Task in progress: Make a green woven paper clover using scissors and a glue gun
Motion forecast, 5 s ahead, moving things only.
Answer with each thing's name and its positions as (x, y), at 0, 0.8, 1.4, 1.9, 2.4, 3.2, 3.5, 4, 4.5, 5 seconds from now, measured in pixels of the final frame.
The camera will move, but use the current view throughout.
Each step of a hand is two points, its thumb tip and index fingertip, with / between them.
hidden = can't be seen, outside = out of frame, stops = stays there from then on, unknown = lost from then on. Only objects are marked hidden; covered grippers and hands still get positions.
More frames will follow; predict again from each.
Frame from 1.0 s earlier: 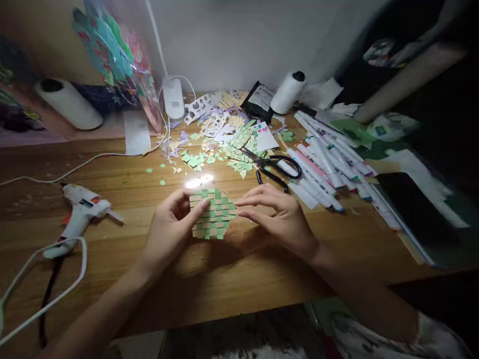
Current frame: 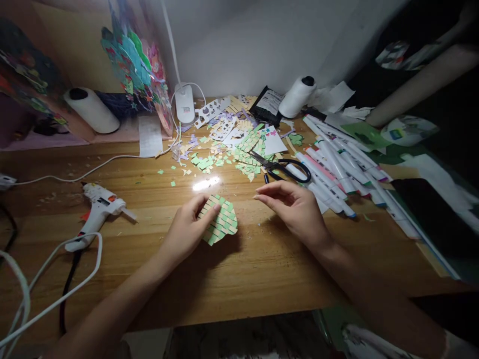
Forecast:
green and cream woven paper piece: (219, 218) (218, 219) (218, 217) (217, 215) (216, 214) (207, 204) (211, 202) (232, 215) (235, 216) (232, 213)
left hand: (223, 205)/(220, 209) (223, 206)/(223, 211) (220, 203)/(221, 206) (220, 203)/(220, 204) (218, 202)/(219, 202) (203, 189)/(205, 195) (209, 190)/(206, 190) (216, 229)/(230, 238) (226, 241)/(234, 247) (217, 207)/(234, 203)
right hand: (256, 197)/(257, 191) (235, 228)/(234, 228) (236, 228)/(236, 228) (236, 228)/(235, 228) (237, 228)/(235, 228) (250, 205)/(253, 207) (289, 176)/(285, 176) (259, 196)/(264, 198) (261, 209)/(259, 210) (253, 216)/(261, 218)

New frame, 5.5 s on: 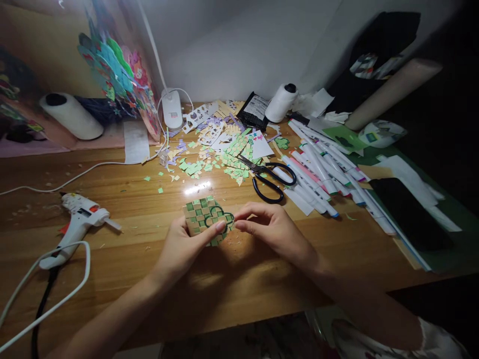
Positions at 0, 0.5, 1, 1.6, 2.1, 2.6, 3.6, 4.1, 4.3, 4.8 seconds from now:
green and cream woven paper piece: (207, 218) (204, 221) (203, 220) (202, 221) (198, 217) (203, 222) stops
right hand: (232, 227)/(233, 224) (229, 228)/(231, 233) (228, 228)/(232, 231) (230, 233)/(232, 238) (225, 237)/(228, 228) (227, 236)/(229, 240) (227, 233)/(231, 234) (229, 232)/(226, 217) (229, 235)/(227, 221) (228, 237)/(226, 224)

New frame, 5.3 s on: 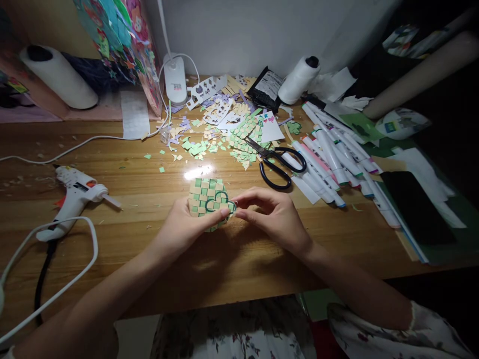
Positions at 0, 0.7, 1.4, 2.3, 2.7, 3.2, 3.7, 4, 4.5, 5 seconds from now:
green and cream woven paper piece: (210, 202) (213, 206) (221, 217) (217, 213) (213, 210) (210, 207) (210, 204) (211, 206) (205, 200) (210, 201)
left hand: (232, 217)/(228, 209) (235, 221)/(227, 218) (237, 237)/(230, 235) (237, 235)/(226, 232) (234, 224)/(225, 224) (232, 225)/(222, 216) (233, 216)/(222, 212) (233, 222)/(226, 215) (229, 216)/(222, 212) (228, 206)/(226, 203)
right hand: (232, 214)/(232, 203) (239, 198)/(242, 205) (238, 202)/(239, 200) (253, 181)/(254, 189) (251, 188)/(257, 188) (248, 188)/(248, 185) (249, 186)/(247, 192) (232, 217)/(235, 215) (234, 205)/(232, 212) (233, 218)/(229, 197)

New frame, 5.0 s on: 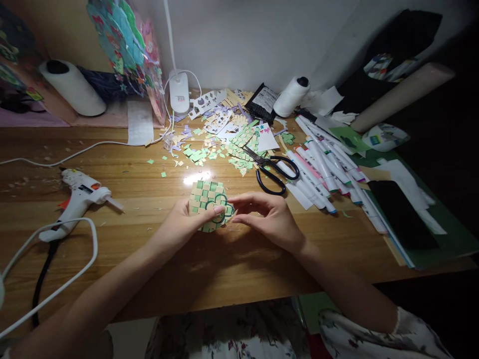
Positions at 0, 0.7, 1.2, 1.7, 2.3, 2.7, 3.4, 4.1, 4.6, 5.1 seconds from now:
left hand: (226, 209)/(225, 207) (231, 227)/(227, 217) (221, 198)/(223, 198) (229, 207)/(225, 205) (228, 206)/(224, 203) (228, 208)/(226, 203) (228, 207)/(226, 201) (227, 208)/(224, 203) (225, 206)/(224, 204) (128, 195)/(107, 170)
right hand: (231, 220)/(227, 201) (230, 223)/(228, 213) (233, 215)/(234, 208) (235, 206)/(231, 200) (236, 205)/(230, 198) (235, 205)/(229, 200) (235, 204)/(229, 200) (235, 204)/(230, 199) (227, 213)/(230, 213) (231, 219)/(226, 226)

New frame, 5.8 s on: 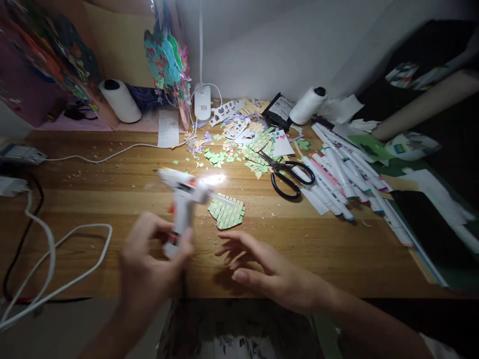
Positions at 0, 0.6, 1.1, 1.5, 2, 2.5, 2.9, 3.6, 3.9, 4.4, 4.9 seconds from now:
white hot glue gun: (184, 197) (293, 237) (287, 246) (288, 255) (291, 260) (290, 259) (290, 260) (285, 259) (284, 260) (280, 260) (275, 255)
left hand: (187, 228)/(174, 238) (229, 223)/(232, 227) (228, 224)/(230, 227) (232, 227)/(228, 226) (235, 225)/(228, 227) (235, 225)/(230, 227) (228, 224)/(230, 226) (227, 226)/(232, 226) (227, 226)/(231, 226) (230, 223)/(232, 227) (229, 221)/(232, 226)
right hand: (232, 277)/(217, 238) (282, 256)/(271, 240) (279, 263)/(264, 255) (277, 271)/(266, 267) (281, 277)/(270, 279) (281, 276)/(269, 276) (281, 277)/(268, 275) (276, 277)/(265, 277) (274, 278)/(262, 275) (273, 276)/(268, 311) (271, 271)/(266, 300)

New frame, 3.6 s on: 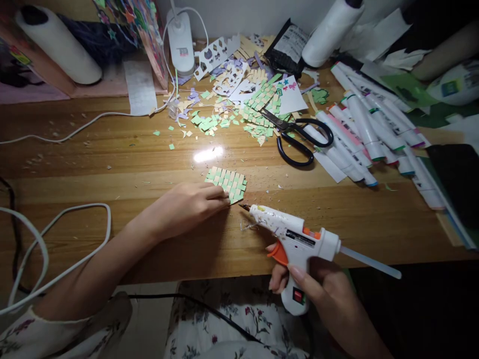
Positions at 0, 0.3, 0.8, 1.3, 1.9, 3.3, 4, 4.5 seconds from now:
white hot glue gun: (295, 239) (293, 240) (288, 240) (282, 235) (280, 233) (285, 241) (308, 244) (311, 241)
right hand: (283, 259)/(269, 256) (281, 260)/(266, 254) (280, 258)/(274, 292) (277, 253)/(271, 281) (274, 251)/(271, 275) (272, 260)/(270, 295) (292, 259)/(277, 265) (294, 259)/(289, 296)

